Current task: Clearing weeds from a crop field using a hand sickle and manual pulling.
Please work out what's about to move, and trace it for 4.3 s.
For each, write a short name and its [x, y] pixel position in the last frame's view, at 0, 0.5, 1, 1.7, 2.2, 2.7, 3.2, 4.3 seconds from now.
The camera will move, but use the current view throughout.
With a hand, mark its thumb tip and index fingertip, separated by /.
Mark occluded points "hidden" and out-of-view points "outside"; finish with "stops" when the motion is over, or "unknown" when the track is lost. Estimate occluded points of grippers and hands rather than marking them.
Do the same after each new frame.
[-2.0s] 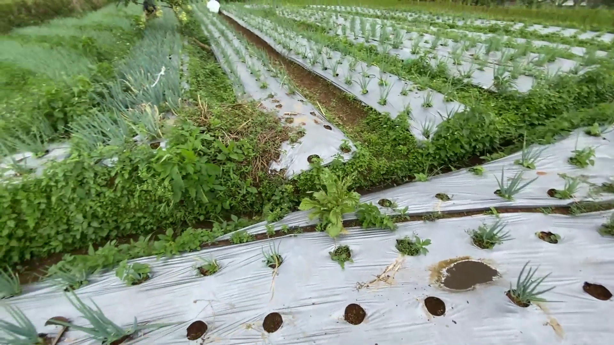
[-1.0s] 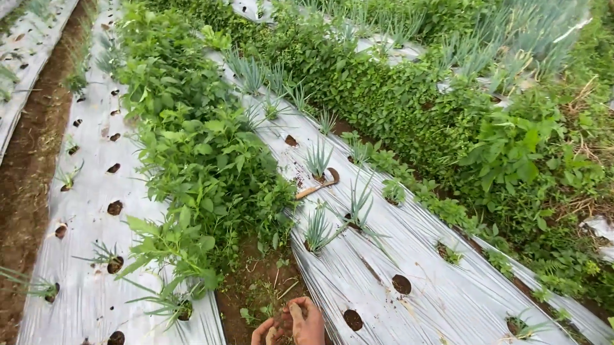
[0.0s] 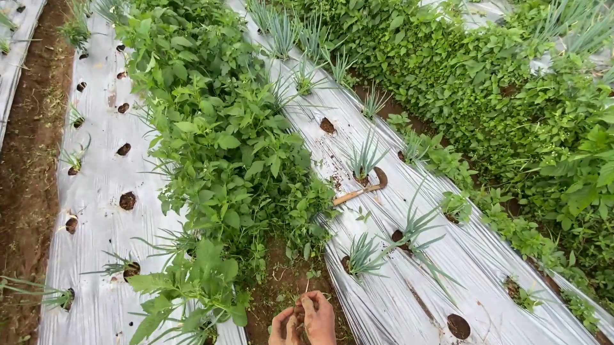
left hand: [294, 325]/[293, 318] [304, 274]/[305, 273] [309, 233]/[311, 233] [313, 206]/[317, 196] [308, 206]/[309, 200] [296, 206]/[296, 204] [308, 210]/[308, 208] [316, 223]/[312, 210]
right hand: [307, 305]/[303, 307] [315, 260]/[312, 262] [316, 227]/[313, 229] [323, 214]/[323, 212] [320, 219]/[320, 215] [318, 217]/[319, 214] [318, 205]/[316, 208] [319, 209]/[320, 208]

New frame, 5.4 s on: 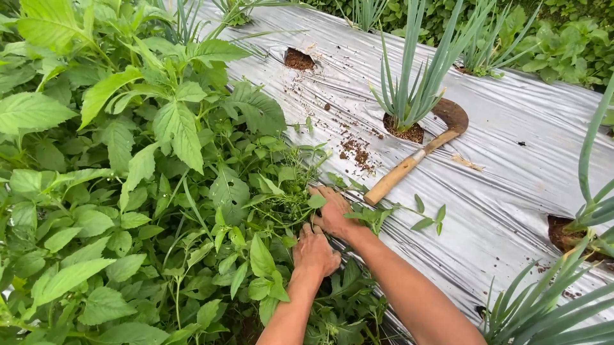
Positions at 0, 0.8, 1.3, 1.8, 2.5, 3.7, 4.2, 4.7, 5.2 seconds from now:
bunch of green weeds: [291, 196] [287, 200] [291, 193] [302, 180] [246, 204] [285, 192] [291, 186] [258, 286] [278, 270]
left hand: [335, 261]/[318, 240] [340, 264]/[312, 230] [336, 260]/[316, 236] [335, 253]/[315, 224] [298, 265]/[285, 245] [319, 223]/[316, 212] [309, 229]/[307, 218] [275, 325]/[274, 303] outside/[406, 335]
right hand: [312, 202]/[325, 191] [313, 205]/[324, 200] [306, 207]/[316, 206] [315, 200]/[322, 200] [264, 240]/[271, 235] [316, 213]/[317, 213] [314, 216]/[314, 213] [297, 312]/[295, 315] [364, 257]/[365, 239]

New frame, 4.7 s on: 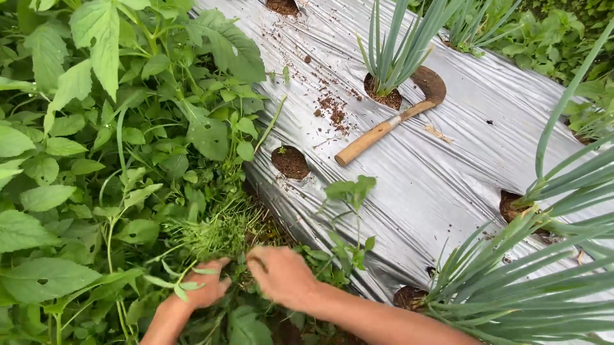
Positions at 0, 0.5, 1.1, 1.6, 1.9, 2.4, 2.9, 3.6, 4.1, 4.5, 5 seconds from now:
hand sickle with wooden handle: [398, 119] [398, 119] [398, 119] [425, 138] [398, 215] [277, 240] [281, 244] [319, 271] [305, 287] [291, 270] [304, 285]
bunch of green weeds: [216, 240] [239, 225] [239, 225] [227, 221] [201, 234] [217, 235] [217, 242] [210, 251] stops
left hand: [230, 281]/[231, 260] [349, 327]/[361, 291] [323, 256]/[321, 233] [252, 251]/[239, 229] [263, 197]/[255, 174] [259, 240]/[252, 217] [264, 250]/[252, 228] [291, 240]/[270, 213] [278, 256]/[278, 251] [275, 259]/[279, 252] [279, 267]/[280, 257]
right hand: [256, 264]/[253, 267] [331, 214]/[334, 197] [365, 134]/[378, 144] [367, 170]/[390, 170] [339, 242]/[352, 239] [276, 282]/[279, 276] [279, 291]/[283, 287] [299, 310]/[305, 299] [304, 320]/[308, 314] [290, 304]/[293, 300] [296, 318]/[303, 305]

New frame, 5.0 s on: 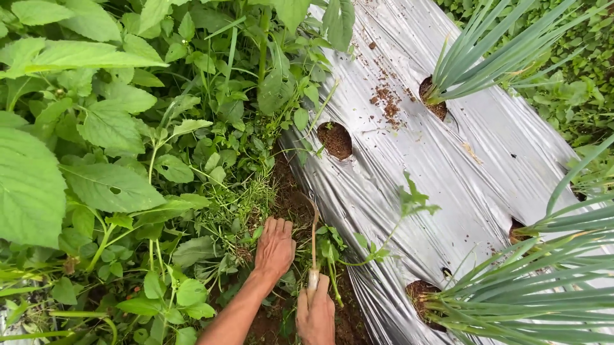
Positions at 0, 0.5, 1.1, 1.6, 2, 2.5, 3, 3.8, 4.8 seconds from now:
hand sickle with wooden handle: [314, 261] [329, 269] [319, 250] [306, 235] [320, 281] [349, 275] [332, 280] [347, 295] [319, 265]
left hand: [286, 239]/[288, 230] [297, 200]/[285, 178] [275, 202]/[282, 199] [272, 223]/[267, 208] [271, 219]/[266, 205] [328, 253]/[300, 212] [288, 246]/[300, 228] [302, 243]/[298, 234] [274, 245]/[270, 237]
right hand: [303, 290]/[311, 279] [311, 302]/[319, 293] [306, 282]/[313, 272] [298, 264]/[302, 264] [310, 308]/[317, 308] [331, 311]/[337, 299] [328, 308]/[329, 302] [339, 324]/[340, 319] [311, 291]/[312, 287]

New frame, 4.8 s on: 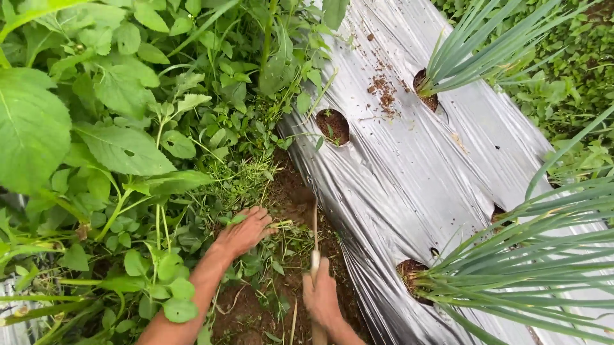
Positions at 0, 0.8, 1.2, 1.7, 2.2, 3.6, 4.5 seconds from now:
hand sickle with wooden handle: [316, 249] [303, 237] [295, 231] [287, 203] [287, 191] [325, 278] [340, 292]
bunch of green weeds: [240, 199] [236, 205] [237, 206] [239, 204] [237, 214] [244, 245] [246, 253]
left hand: [271, 230]/[267, 223] [243, 193]/[252, 187] [239, 204]/[244, 207] [241, 198]/[239, 192] [227, 222]/[245, 198] [281, 262]/[278, 250] [278, 278]/[286, 259]
right hand: [307, 273]/[309, 270] [291, 258]/[294, 256] [287, 251]/[289, 248] [277, 228]/[280, 224] [278, 215]/[280, 214] [313, 307]/[318, 306] [336, 325]/[344, 326]

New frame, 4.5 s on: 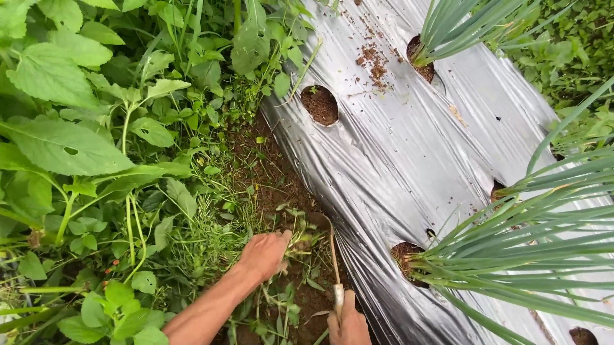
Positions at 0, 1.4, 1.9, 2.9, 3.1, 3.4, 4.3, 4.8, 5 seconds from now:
hand sickle with wooden handle: [337, 276] [339, 273] [321, 275] [300, 233] [300, 231] [262, 214] [278, 227] [290, 250] [295, 279]
bunch of green weeds: [240, 240] [224, 242] [230, 263] [204, 241] [211, 257] [221, 277] [228, 272] stops
left hand: [273, 264]/[282, 245] [281, 235]/[273, 212] [279, 257]/[266, 250] [189, 215]/[192, 229] [200, 237]/[202, 244] [249, 274]/[235, 261] [235, 264]/[212, 256] [232, 268]/[208, 264] [228, 269]/[204, 263]
right hand: [333, 309]/[340, 310] [329, 306]/[334, 299] [313, 301]/[316, 295] [298, 253]/[302, 260] [296, 251]/[297, 259] [263, 230]/[258, 234] [275, 244]/[276, 255] [290, 265]/[285, 271] [296, 295]/[295, 295]

